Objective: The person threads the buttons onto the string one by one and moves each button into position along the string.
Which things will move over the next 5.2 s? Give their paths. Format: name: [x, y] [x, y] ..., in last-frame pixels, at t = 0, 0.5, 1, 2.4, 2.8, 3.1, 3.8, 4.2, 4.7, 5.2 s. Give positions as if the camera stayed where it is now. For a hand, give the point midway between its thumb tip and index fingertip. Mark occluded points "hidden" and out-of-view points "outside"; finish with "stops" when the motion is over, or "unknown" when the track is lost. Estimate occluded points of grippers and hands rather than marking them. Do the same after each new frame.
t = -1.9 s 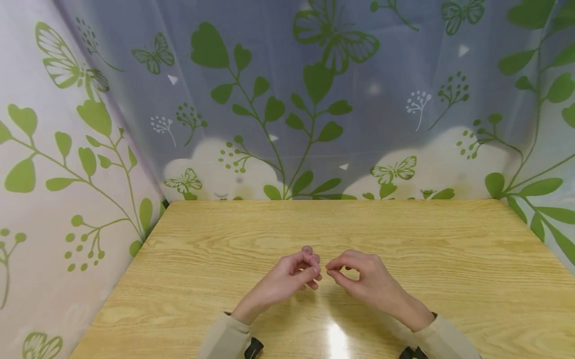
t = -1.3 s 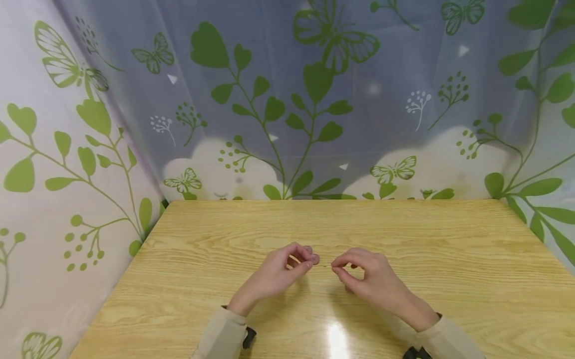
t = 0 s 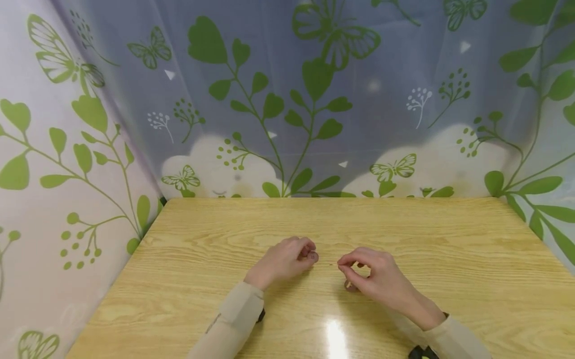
round mauve button: [314, 257] [313, 258] [312, 259] [309, 258] [311, 255] [313, 255] [318, 262] [322, 265] [325, 267] [327, 268]
left hand: [314, 251] [311, 253] [309, 254] [311, 256] [312, 252] [313, 253] [316, 258] [321, 261] stops

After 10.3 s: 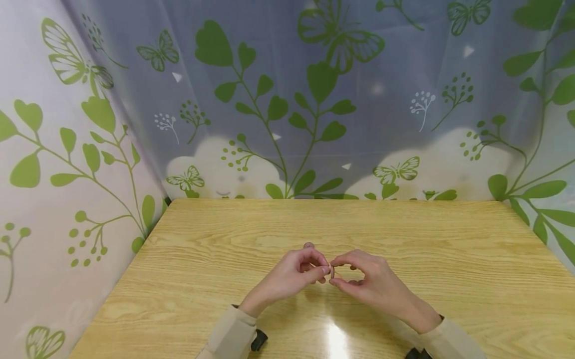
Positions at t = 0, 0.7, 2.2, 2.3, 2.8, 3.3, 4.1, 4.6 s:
round mauve button: [332, 272] [334, 277] [338, 285] [338, 285] [340, 287] stops
right hand: [329, 269] [331, 274] [335, 284] [336, 284] [339, 285] [342, 285] [340, 279] [334, 272]

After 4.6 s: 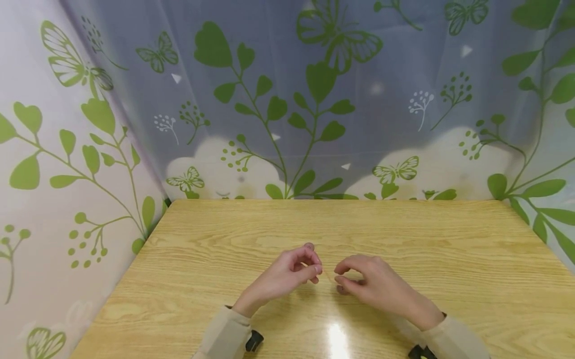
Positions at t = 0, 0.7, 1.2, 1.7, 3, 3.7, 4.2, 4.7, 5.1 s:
thin yellow string: [328, 277] [329, 274] [332, 269] [337, 269] stops
left hand: [319, 264] [322, 263] [318, 261] [308, 250] [310, 240] stops

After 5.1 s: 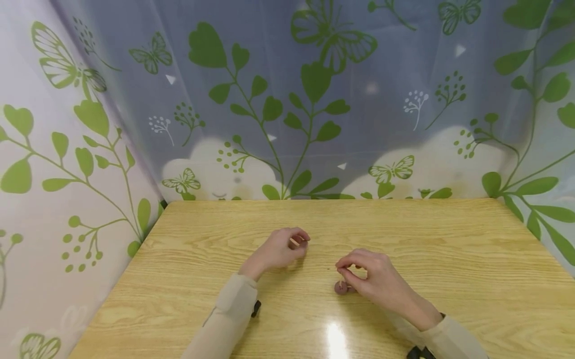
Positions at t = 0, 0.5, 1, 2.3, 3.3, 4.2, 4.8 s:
round mauve button: [304, 244] [304, 246] [306, 251] [317, 264] [323, 268] stops
left hand: [308, 241] [307, 244] [306, 248] [316, 262] [321, 265] stops

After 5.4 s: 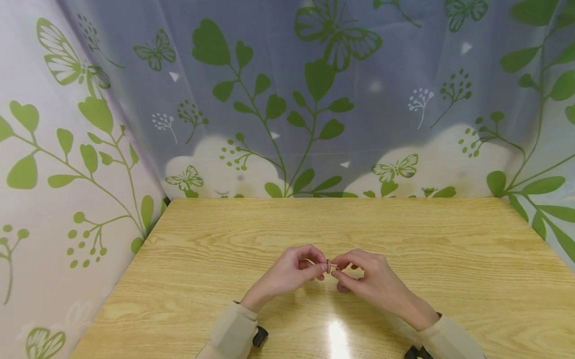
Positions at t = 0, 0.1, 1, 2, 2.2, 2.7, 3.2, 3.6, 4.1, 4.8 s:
thin yellow string: [334, 266] [334, 266] [337, 269] [332, 271] [331, 271] [327, 272] stops
round mauve button: [328, 266] [329, 266] [331, 268] [333, 273] [332, 274] [331, 277] [330, 279] [332, 282] [333, 285] [334, 288]
right hand: [331, 266] [330, 266] [329, 266] [331, 269] [331, 270] [331, 273] [330, 276] [330, 278] [331, 281] [333, 282]

